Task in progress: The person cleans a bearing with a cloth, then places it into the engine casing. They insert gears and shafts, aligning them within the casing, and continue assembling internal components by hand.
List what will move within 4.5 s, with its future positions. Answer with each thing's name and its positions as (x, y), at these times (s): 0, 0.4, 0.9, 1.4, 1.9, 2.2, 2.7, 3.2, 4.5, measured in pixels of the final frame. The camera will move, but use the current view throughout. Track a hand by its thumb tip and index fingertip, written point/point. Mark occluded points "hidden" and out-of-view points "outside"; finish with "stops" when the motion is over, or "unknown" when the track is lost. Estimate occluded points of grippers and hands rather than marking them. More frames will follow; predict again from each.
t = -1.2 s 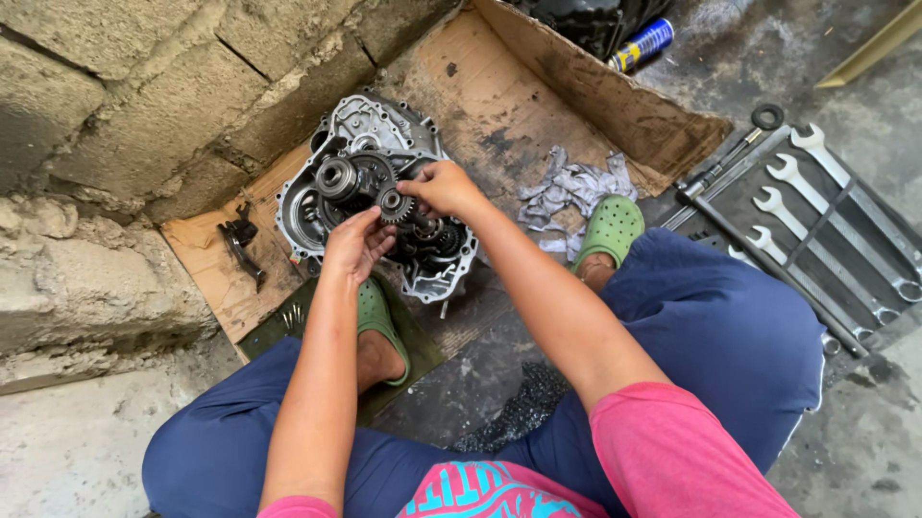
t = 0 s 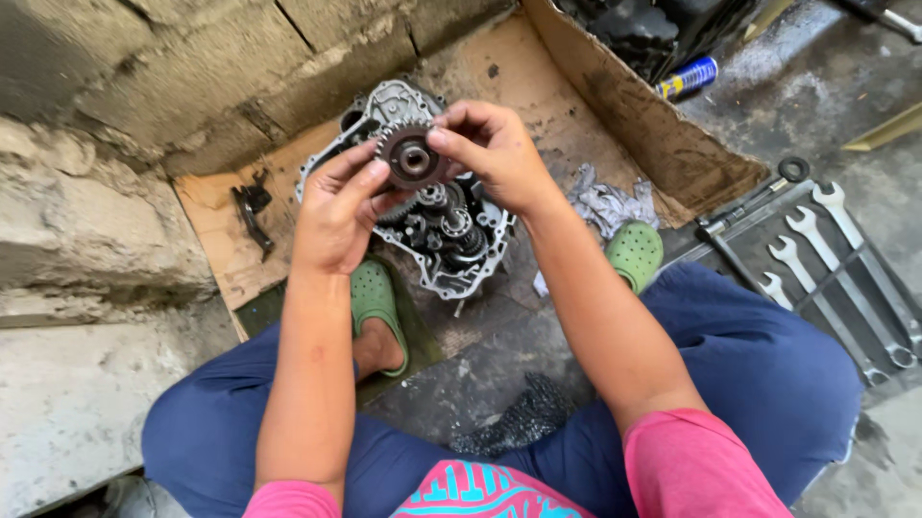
small dark steel gear: (413, 158) (417, 170) (501, 180) hidden hidden hidden (481, 201) (484, 210) (482, 221)
left hand: (377, 166)/(386, 144) (385, 169)/(394, 148) (349, 161)/(354, 148) (317, 166)/(312, 147) (280, 185)/(273, 166) (263, 182)/(257, 165) (279, 174)/(271, 156) (291, 183)/(283, 158) (352, 207)/(353, 187)
right hand: (438, 138)/(435, 133) (446, 148)/(424, 157) (511, 173)/(508, 185) (455, 268)/(461, 255) (435, 249)/(440, 243) (454, 261)/(458, 249) (481, 209)/(481, 193) (487, 214)/(482, 204) (490, 220)/(490, 218)

